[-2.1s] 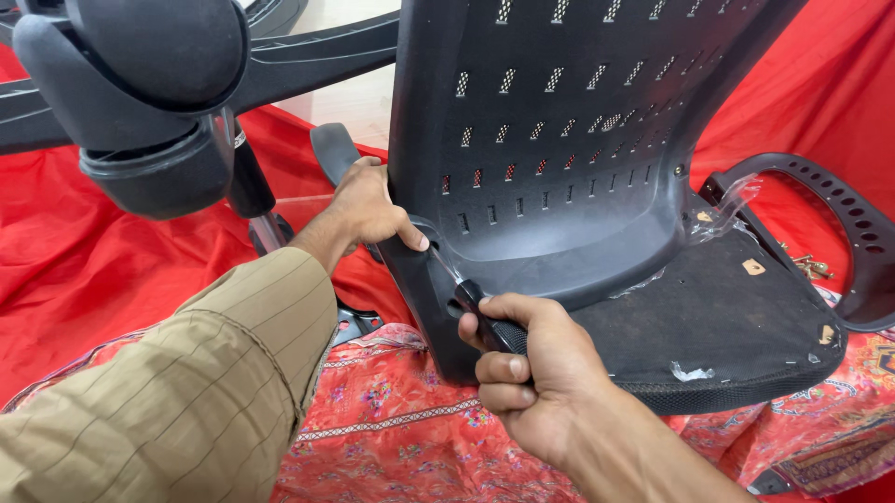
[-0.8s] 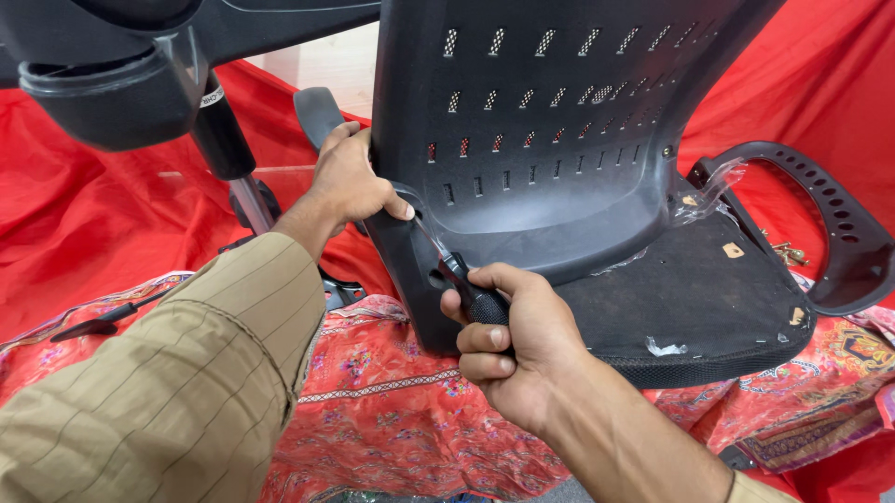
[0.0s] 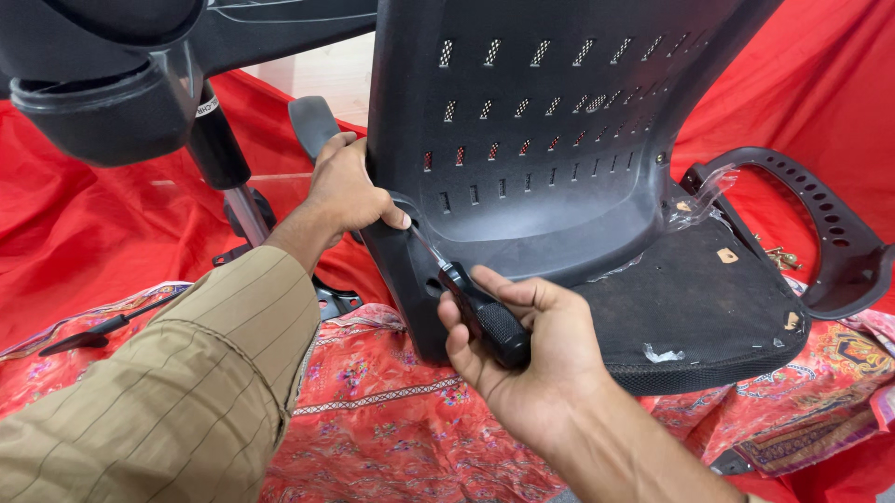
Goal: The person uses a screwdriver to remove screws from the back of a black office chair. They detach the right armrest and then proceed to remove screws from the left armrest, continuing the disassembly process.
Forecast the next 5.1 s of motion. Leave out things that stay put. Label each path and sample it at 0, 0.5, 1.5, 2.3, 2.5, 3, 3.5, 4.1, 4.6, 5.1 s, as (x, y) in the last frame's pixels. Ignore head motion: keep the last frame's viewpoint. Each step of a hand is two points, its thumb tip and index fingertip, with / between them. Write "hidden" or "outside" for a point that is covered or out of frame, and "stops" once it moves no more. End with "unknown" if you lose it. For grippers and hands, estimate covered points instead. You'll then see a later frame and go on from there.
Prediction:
black-handled screwdriver: (464, 289) (448, 292) (460, 295) (445, 290) (443, 286) (451, 279) (452, 291) (445, 291) stops
right hand: (503, 286)/(479, 278) (459, 292)/(456, 302) (488, 281)/(456, 288) (446, 296)/(446, 292) (435, 288)/(454, 268) (462, 271)/(431, 261) (471, 279)/(438, 297) (455, 293)/(449, 307) (434, 303)/(432, 335) (433, 300)/(445, 325)

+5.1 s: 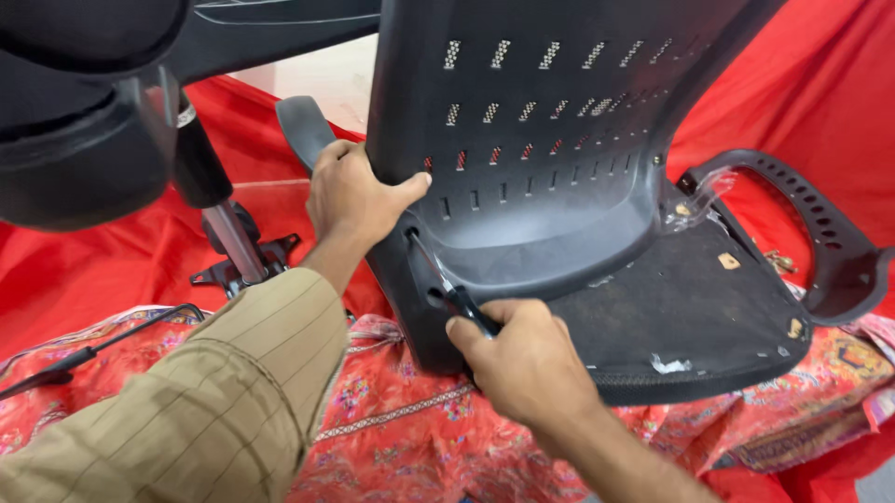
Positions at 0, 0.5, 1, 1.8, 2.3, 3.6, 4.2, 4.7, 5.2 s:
black-handled screwdriver: (461, 302) (493, 370) (510, 373) (512, 376) (519, 367) (516, 355) (515, 369) (511, 351) (503, 347)
left hand: (423, 176)/(377, 155) (425, 285)/(377, 246) (456, 310)/(406, 258) (458, 305)/(425, 268) (463, 304)/(426, 268) (454, 297)/(447, 315) (451, 286)/(451, 293) (438, 241)/(427, 242) (443, 250)/(428, 243)
right hand: (452, 313)/(463, 339) (499, 386)/(506, 421) (514, 389)/(519, 418) (536, 381)/(517, 390) (562, 363)/(527, 363) (530, 417)/(522, 351) (551, 351)/(509, 367) (516, 345)/(514, 362) (507, 368)/(505, 355)

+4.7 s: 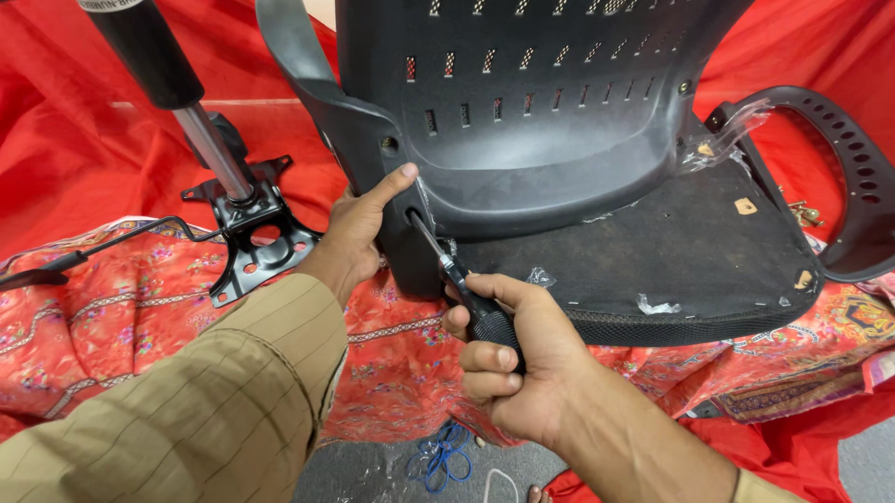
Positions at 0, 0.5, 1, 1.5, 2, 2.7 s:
black-handled screwdriver: (464, 285) (460, 282) (468, 288) (452, 300) (464, 278) (451, 289)
right hand: (471, 280)/(466, 296) (461, 303)/(465, 292) (509, 282)/(478, 277) (451, 308)/(449, 286) (501, 286)/(492, 258) (463, 289)/(457, 281)

